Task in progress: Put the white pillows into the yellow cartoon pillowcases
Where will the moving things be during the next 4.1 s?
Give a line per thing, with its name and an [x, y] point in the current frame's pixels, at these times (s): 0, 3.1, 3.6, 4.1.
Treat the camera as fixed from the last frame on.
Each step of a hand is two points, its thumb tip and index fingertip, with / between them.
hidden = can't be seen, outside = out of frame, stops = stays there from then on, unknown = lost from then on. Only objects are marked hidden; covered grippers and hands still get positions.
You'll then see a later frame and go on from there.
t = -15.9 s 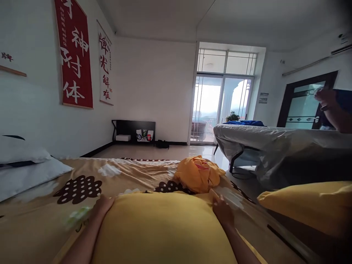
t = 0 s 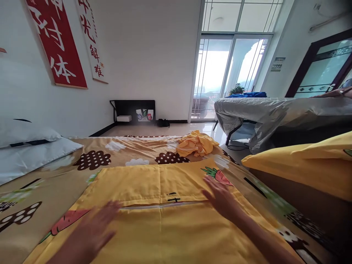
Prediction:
yellow cartoon pillowcase: [162, 213] hidden [161, 210] [167, 205]

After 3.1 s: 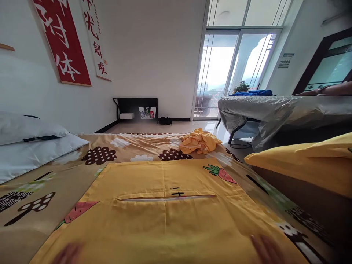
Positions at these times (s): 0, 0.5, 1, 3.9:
yellow cartoon pillowcase: hidden [165, 205] [170, 206] [169, 185]
white pillow: [36, 155] [36, 155] [36, 155] outside

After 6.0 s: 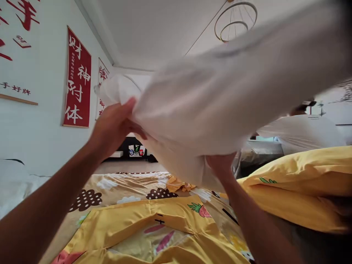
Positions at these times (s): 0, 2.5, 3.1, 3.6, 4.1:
yellow cartoon pillowcase: [157, 235] [157, 235] [157, 235] [125, 250] [103, 239]
white pillow: [215, 106] [193, 200] [195, 205] [186, 204] [176, 204]
right hand: [201, 147]/[213, 137] [141, 214]/[140, 212] [144, 199]/[141, 197] unknown

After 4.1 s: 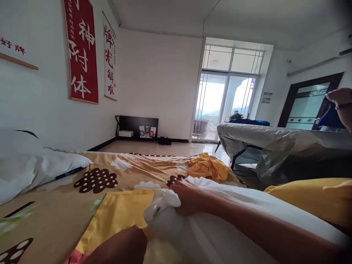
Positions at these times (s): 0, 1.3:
yellow cartoon pillowcase: [121, 220] [107, 218]
left hand: [143, 258]/[145, 254] [160, 202]/[155, 206]
right hand: [177, 205]/[172, 200] [155, 248]/[151, 232]

